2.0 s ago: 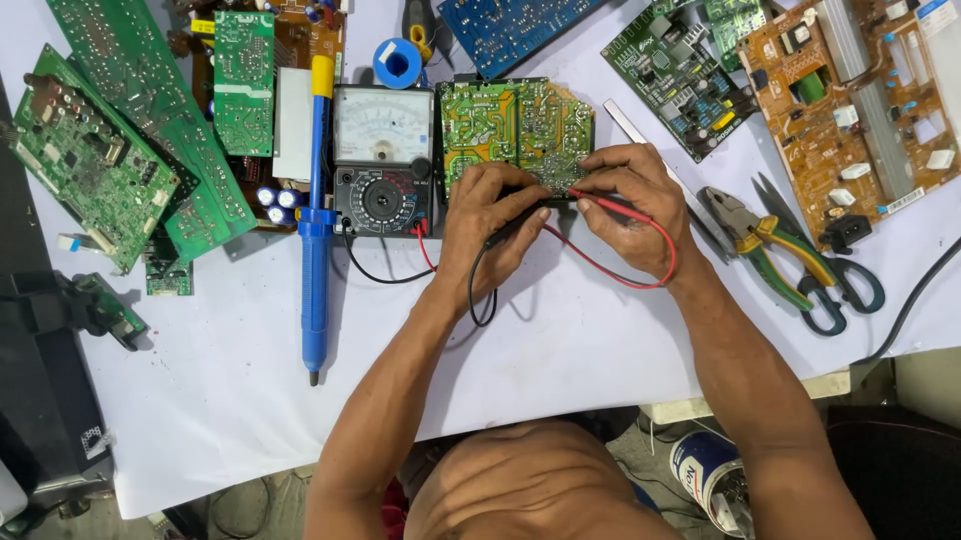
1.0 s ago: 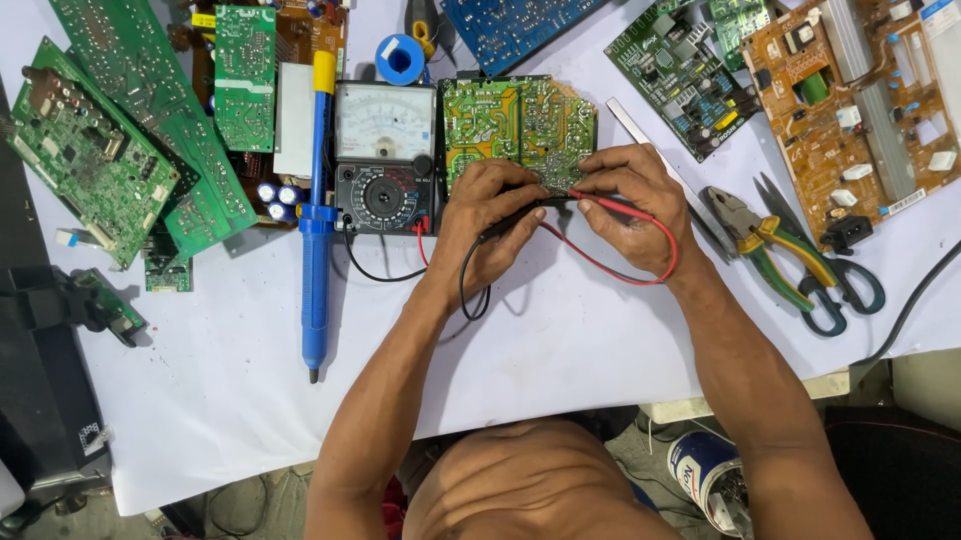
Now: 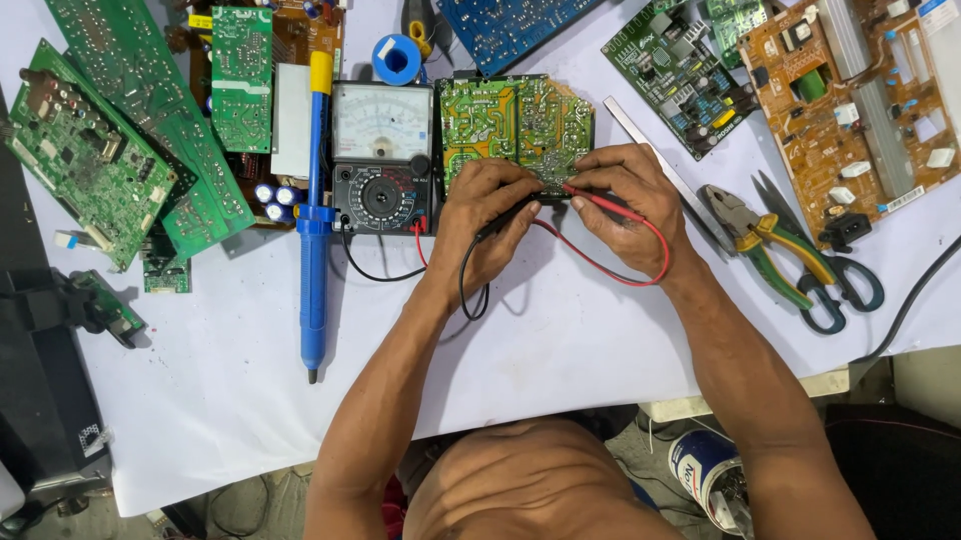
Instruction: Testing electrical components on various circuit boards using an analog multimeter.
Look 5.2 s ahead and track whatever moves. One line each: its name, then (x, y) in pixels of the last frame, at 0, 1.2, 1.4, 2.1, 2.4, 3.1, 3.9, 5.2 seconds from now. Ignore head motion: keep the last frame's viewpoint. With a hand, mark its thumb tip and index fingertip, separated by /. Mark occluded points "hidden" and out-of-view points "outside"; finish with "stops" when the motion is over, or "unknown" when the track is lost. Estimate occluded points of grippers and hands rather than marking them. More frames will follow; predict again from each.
left hand: (539, 201)/(545, 185) (536, 186)/(538, 170) stops
right hand: (571, 196)/(567, 182) (563, 178)/(564, 168) (563, 177)/(563, 168) (564, 178)/(565, 167) stops

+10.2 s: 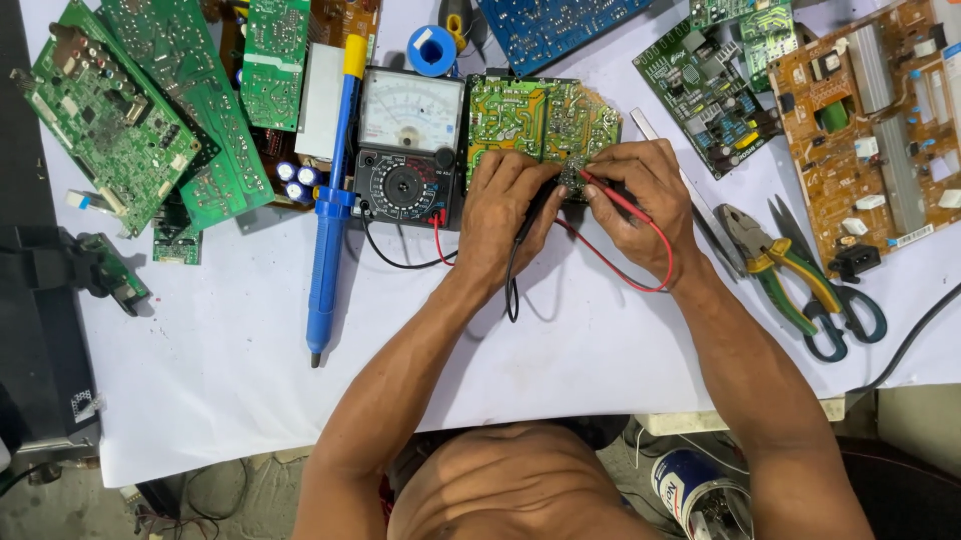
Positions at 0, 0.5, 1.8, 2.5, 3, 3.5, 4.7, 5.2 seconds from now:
green and yellow circuit board: (542, 139) (542, 139) (542, 139) (542, 139) (551, 142) (559, 146) (559, 159) (550, 165)
red multimeter probe: (614, 197) (615, 193) (616, 195) (617, 196) (637, 178) (666, 163) (660, 158) (657, 131)
black multimeter probe: (535, 210) (533, 210) (531, 211) (532, 212) (552, 220) (537, 207) (568, 258) (555, 228)
left hand: (563, 184)/(562, 169) (563, 185)/(560, 167) (562, 185)/(560, 173) (564, 186)/(562, 173) (588, 200)/(586, 187) (564, 184)/(557, 173) (594, 227)/(597, 210) (592, 197)/(596, 184)
right hand: (582, 184)/(585, 171) (588, 181)/(590, 171) (588, 181)/(588, 170) (587, 184)/(587, 173) (613, 164)/(616, 155) (644, 148)/(650, 135) (631, 146)/(637, 125) (621, 124)/(622, 103)

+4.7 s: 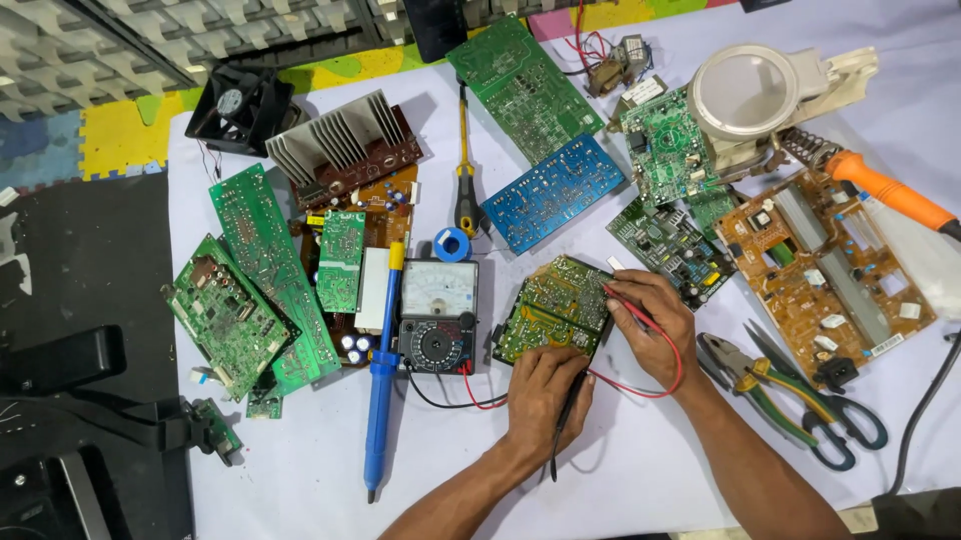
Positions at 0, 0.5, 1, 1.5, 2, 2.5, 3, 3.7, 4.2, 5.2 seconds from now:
red multimeter probe: (634, 310) (627, 291) (627, 312) (620, 319) (623, 318) (625, 320) (622, 296) stops
black multimeter probe: (571, 399) (555, 379) (545, 338) (543, 337) (543, 334) (543, 334) (552, 319) stops
left hand: (588, 372)/(588, 359) (580, 354)/(583, 342) (568, 320)/(565, 308) (569, 323)/(566, 314) (569, 318)/(566, 305) (570, 317)/(567, 306) (575, 303)/(570, 292) stops
right hand: (610, 302)/(612, 286) (599, 287)/(597, 272) (599, 305)/(597, 294) (596, 314)/(592, 304) (597, 313)/(592, 305) (599, 314)/(596, 308) (599, 293)/(595, 289) stops

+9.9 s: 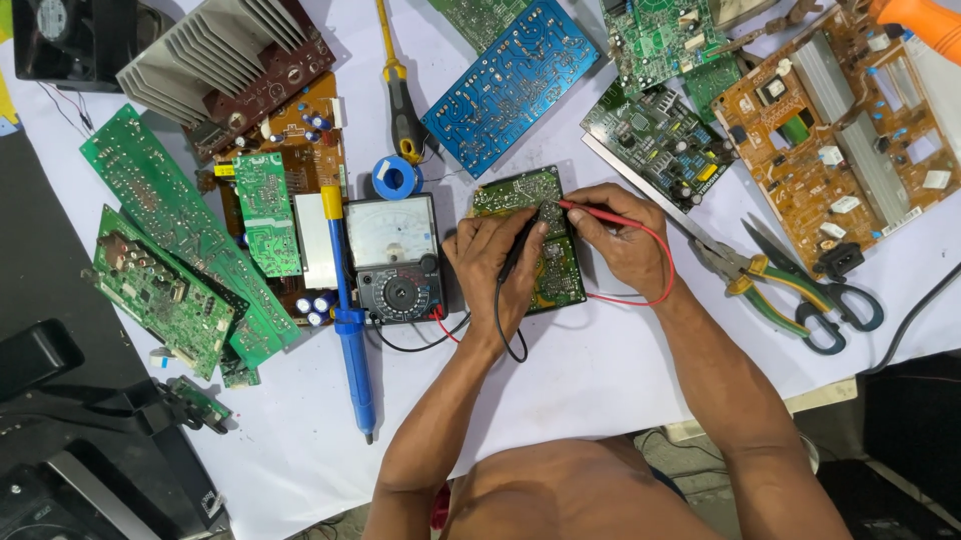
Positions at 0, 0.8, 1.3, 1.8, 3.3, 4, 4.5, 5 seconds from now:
left hand: (546, 222)/(536, 207) (546, 221)/(536, 205) (545, 218)/(536, 204) (548, 221)/(540, 209) (550, 236)/(542, 222) (544, 239)/(542, 231) (543, 243)/(541, 238) (544, 244)/(541, 240)
right hand: (570, 212)/(567, 196) (573, 207)/(570, 192) (573, 208)/(570, 193) (577, 213)/(573, 200) (577, 214)/(569, 202) (577, 218)/(570, 204) (580, 218)/(574, 206) (582, 220)/(579, 212)

